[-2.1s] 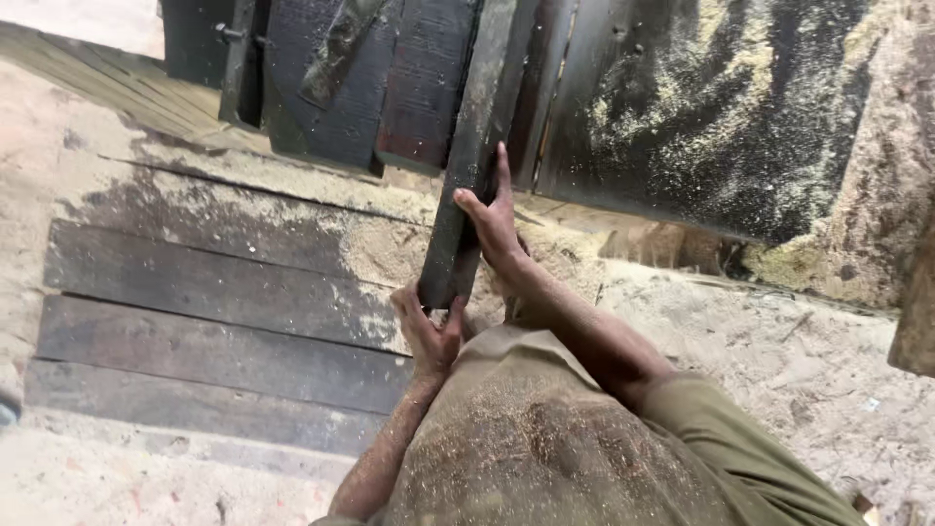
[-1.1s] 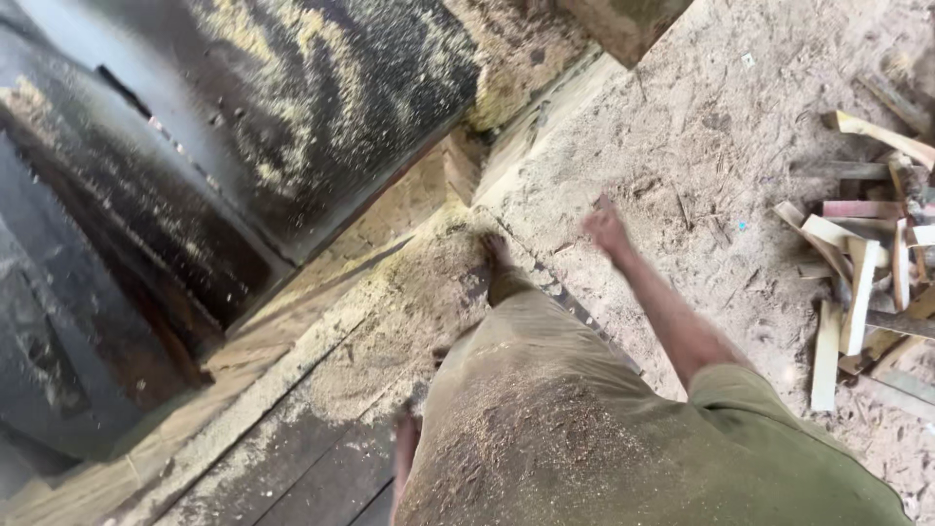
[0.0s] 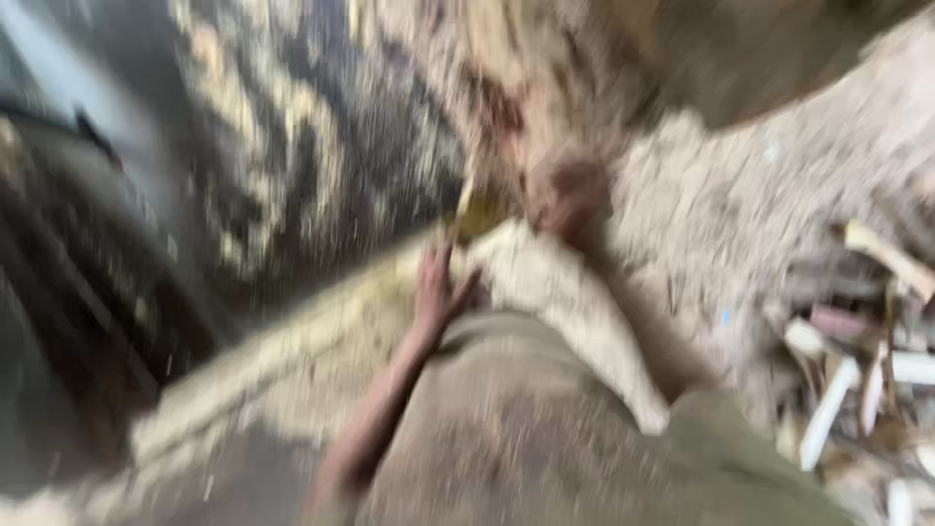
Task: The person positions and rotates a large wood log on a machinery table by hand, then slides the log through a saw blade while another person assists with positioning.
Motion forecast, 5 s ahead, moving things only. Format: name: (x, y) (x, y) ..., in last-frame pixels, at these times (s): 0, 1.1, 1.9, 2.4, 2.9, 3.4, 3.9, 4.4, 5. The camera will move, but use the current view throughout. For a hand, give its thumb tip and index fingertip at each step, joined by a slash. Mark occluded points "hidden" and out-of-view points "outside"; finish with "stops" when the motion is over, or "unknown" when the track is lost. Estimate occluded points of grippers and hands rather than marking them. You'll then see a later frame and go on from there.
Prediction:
large wood log: (526, 95) (351, 172) (427, 183) (434, 213) (455, 206) (426, 250) (420, 207) (413, 216) (404, 233)
left hand: (471, 268)/(447, 235) (361, 251)/(351, 258) (447, 285)/(452, 272) (443, 286)/(463, 264) (473, 290)/(460, 275) (433, 334)/(469, 293) (455, 277)/(423, 275) (444, 292)/(428, 284) (462, 317)/(413, 308)
right hand: (502, 187)/(536, 120) (390, 219)/(398, 149) (517, 192)/(497, 201) (509, 237)/(495, 207) (510, 224)/(482, 225) (488, 291)/(484, 214) (499, 221)/(474, 238) (482, 211)/(464, 211) (485, 260)/(472, 216)

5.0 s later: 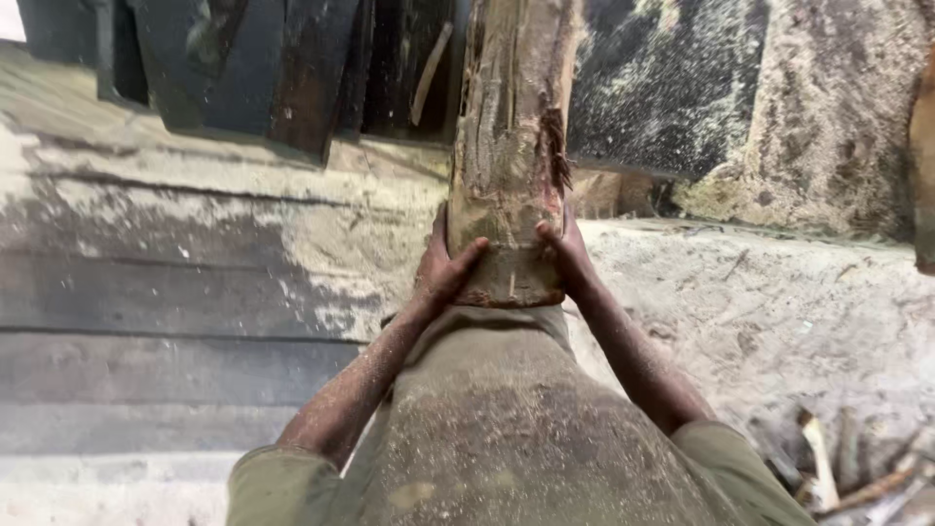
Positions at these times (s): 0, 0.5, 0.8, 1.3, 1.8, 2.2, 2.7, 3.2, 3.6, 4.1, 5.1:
large wood log: (513, 139) (507, 93) (509, 61) (523, 8) (505, 12) outside outside outside outside outside outside
thin wood sliver: (430, 73) (430, 73) (430, 73) (430, 73) (430, 73) (430, 73) (430, 73) (430, 73) (430, 73) (430, 73) (451, 59)
left hand: (484, 239)/(447, 196) (480, 207)/(435, 168) (481, 176)/(435, 131) (489, 115)/(445, 85) (464, 117)/(427, 90) (478, 72)/(440, 45) outside (434, 6)/outside outside (374, 84)/outside (472, 130)/(440, 74)
right hand: (544, 223)/(557, 190) (523, 191)/(563, 156) (527, 158)/(566, 121) (537, 102)/(570, 78) (529, 105)/(561, 79) (544, 67)/(567, 40) outside outside outside outside outside

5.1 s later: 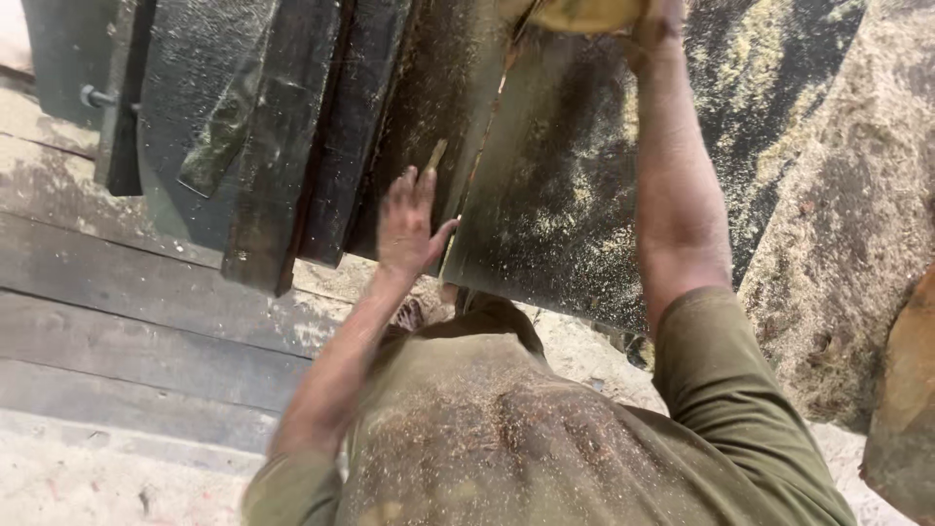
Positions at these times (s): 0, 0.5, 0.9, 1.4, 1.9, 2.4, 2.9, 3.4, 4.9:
large wood log: (587, 13) (633, 18) (677, 22) (745, 29) (721, 135) (552, 196) (477, 232) (532, 204) (560, 171)
left hand: (455, 225)/(422, 174) (599, 394)/(631, 365) outside (417, 269)/(410, 247) (442, 275)/(438, 252) (476, 284)/(494, 286) (406, 326)/(419, 306) (456, 271)/(481, 260) (298, 214)/(291, 146)
right hand: outside (582, 231)/(611, 200) (614, 126)/(659, 84) (781, 74)/(879, 50) (692, 159)/(790, 118) (493, 287)/(577, 252) (457, 333)/(518, 294) (510, 256)/(570, 226) (511, 230)/(590, 198)

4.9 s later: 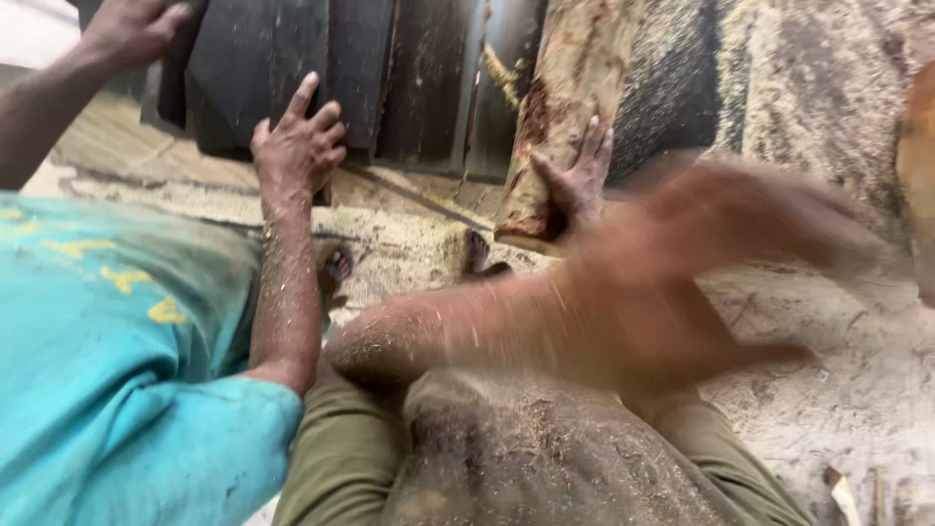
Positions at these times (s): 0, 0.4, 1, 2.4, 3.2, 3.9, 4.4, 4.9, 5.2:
large wood log: (570, 102) (574, 74) (576, 75) (575, 77) (576, 75) (572, 74) (572, 73) (581, 66) (581, 72)
left hand: (348, 152)/(341, 85) (534, 181)/(511, 143) (530, 182)/(509, 145) (531, 186)/(510, 143) (530, 182)/(510, 142) (529, 185)/(506, 145) (526, 185)/(503, 145) (525, 183)/(503, 147) (531, 180)/(510, 143)
right hand: (535, 158)/(601, 119) (523, 144)/(595, 108) stops

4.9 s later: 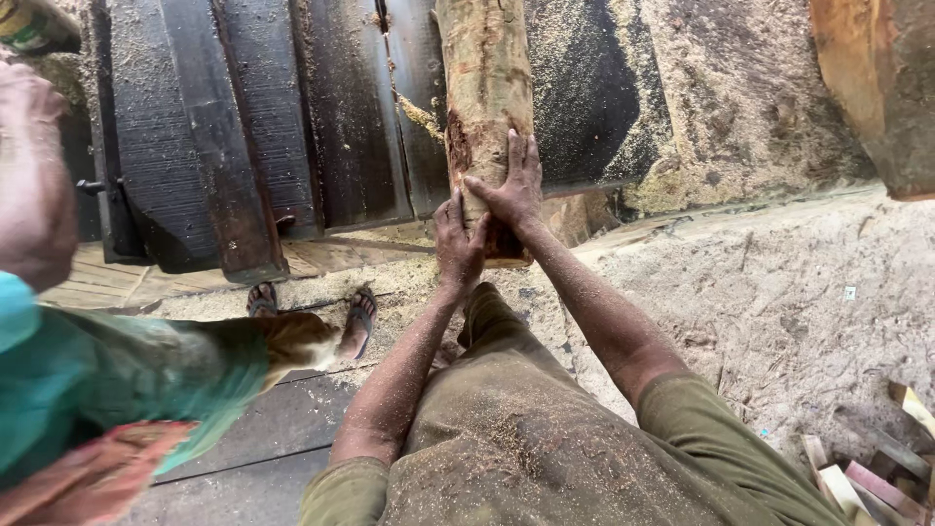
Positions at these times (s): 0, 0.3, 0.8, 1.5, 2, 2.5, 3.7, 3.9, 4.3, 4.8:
large wood log: (488, 105) (488, 110) (469, 164) (468, 176) (441, 186) (441, 186) (451, 159) (429, 206) (426, 197) (409, 190)
left hand: (486, 217)/(455, 192) (488, 214)/(459, 187) outside (624, 404)/(651, 371) (409, 489)/(396, 495) (449, 434)/(450, 438) (448, 210)/(458, 208) (439, 302)/(450, 297) (427, 288)/(442, 291) (410, 265)/(405, 273)
right hand: (468, 185)/(520, 130) (472, 185)/(523, 133) (473, 197)/(522, 144) (470, 182)/(517, 130) (534, 302)/(544, 287) (557, 414)/(566, 400) (474, 201)/(513, 146) (460, 293)/(489, 231) (450, 279)/(489, 221) (438, 250)/(474, 191)

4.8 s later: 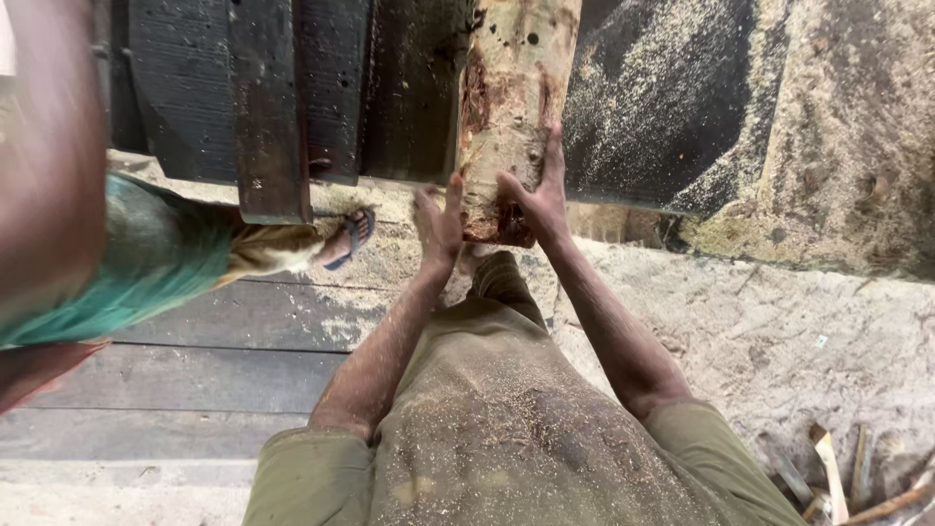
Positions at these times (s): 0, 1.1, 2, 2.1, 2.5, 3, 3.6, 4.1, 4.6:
long dark wooden beam: (269, 110) (269, 110) (269, 110) (269, 110) (281, 179) (389, 269) (394, 137) stops
large wood log: (514, 105) (518, 39) (536, 31) (537, 22) (571, 41) (617, 67) (682, 102) (605, 138) (460, 206)
left hand: (460, 184)/(441, 185) (472, 103)/(458, 75) (444, 195)/(415, 161) (403, 240)/(366, 217) (289, 287)/(253, 291) (415, 379)/(370, 378) (415, 214)/(396, 187) (510, 224)/(497, 201) (393, 308)/(428, 295)
right hand: (502, 184)/(566, 129) (538, 114)/(580, 63) (577, 58)/(591, 5) (585, 49)/outside (487, 71)/(490, 32) (467, 283)/(457, 248) (502, 123)/(521, 69) (569, 160)/(640, 117) (431, 271)/(489, 207)

